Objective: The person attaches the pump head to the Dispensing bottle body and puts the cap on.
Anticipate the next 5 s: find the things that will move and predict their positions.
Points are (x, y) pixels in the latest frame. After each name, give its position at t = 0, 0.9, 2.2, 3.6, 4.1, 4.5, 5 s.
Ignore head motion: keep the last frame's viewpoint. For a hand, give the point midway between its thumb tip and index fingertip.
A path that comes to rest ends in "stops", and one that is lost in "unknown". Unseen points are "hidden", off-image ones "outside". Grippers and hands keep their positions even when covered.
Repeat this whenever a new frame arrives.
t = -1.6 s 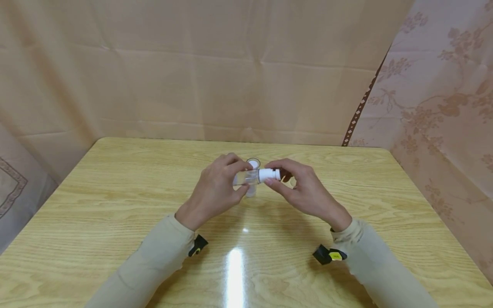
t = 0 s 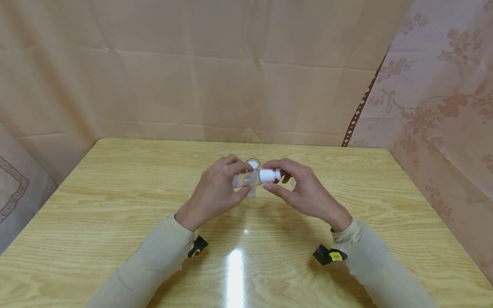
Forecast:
clear plastic cap: hidden (299, 176) (297, 178) (297, 178) (297, 174) (295, 167) (290, 162)
right hand: (265, 178) (286, 166) (293, 174) (299, 173) (298, 168) (296, 165) (295, 161)

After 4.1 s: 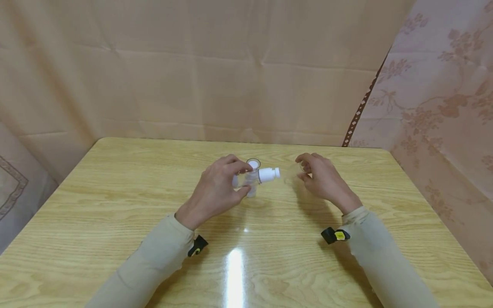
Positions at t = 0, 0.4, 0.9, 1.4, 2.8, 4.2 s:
clear plastic cap: (297, 174) (295, 167) (291, 162) (290, 161) (282, 169) (273, 173)
right hand: (298, 168) (296, 165) (295, 161) (293, 160) (277, 171) (275, 174)

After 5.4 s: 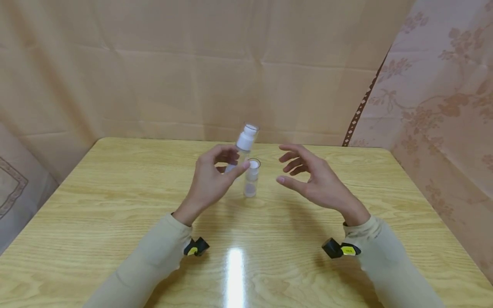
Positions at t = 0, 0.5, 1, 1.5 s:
clear dispensing bottle body: (237, 160) (231, 164) (229, 174) (233, 182)
white pump head: (246, 139) (232, 141) (230, 152) (234, 163)
clear plastic cap: (247, 137) (233, 139) (230, 151) (234, 161)
left hand: (245, 158) (236, 158) (234, 166) (236, 175)
right hand: (279, 164) (279, 164) (277, 171) (276, 174)

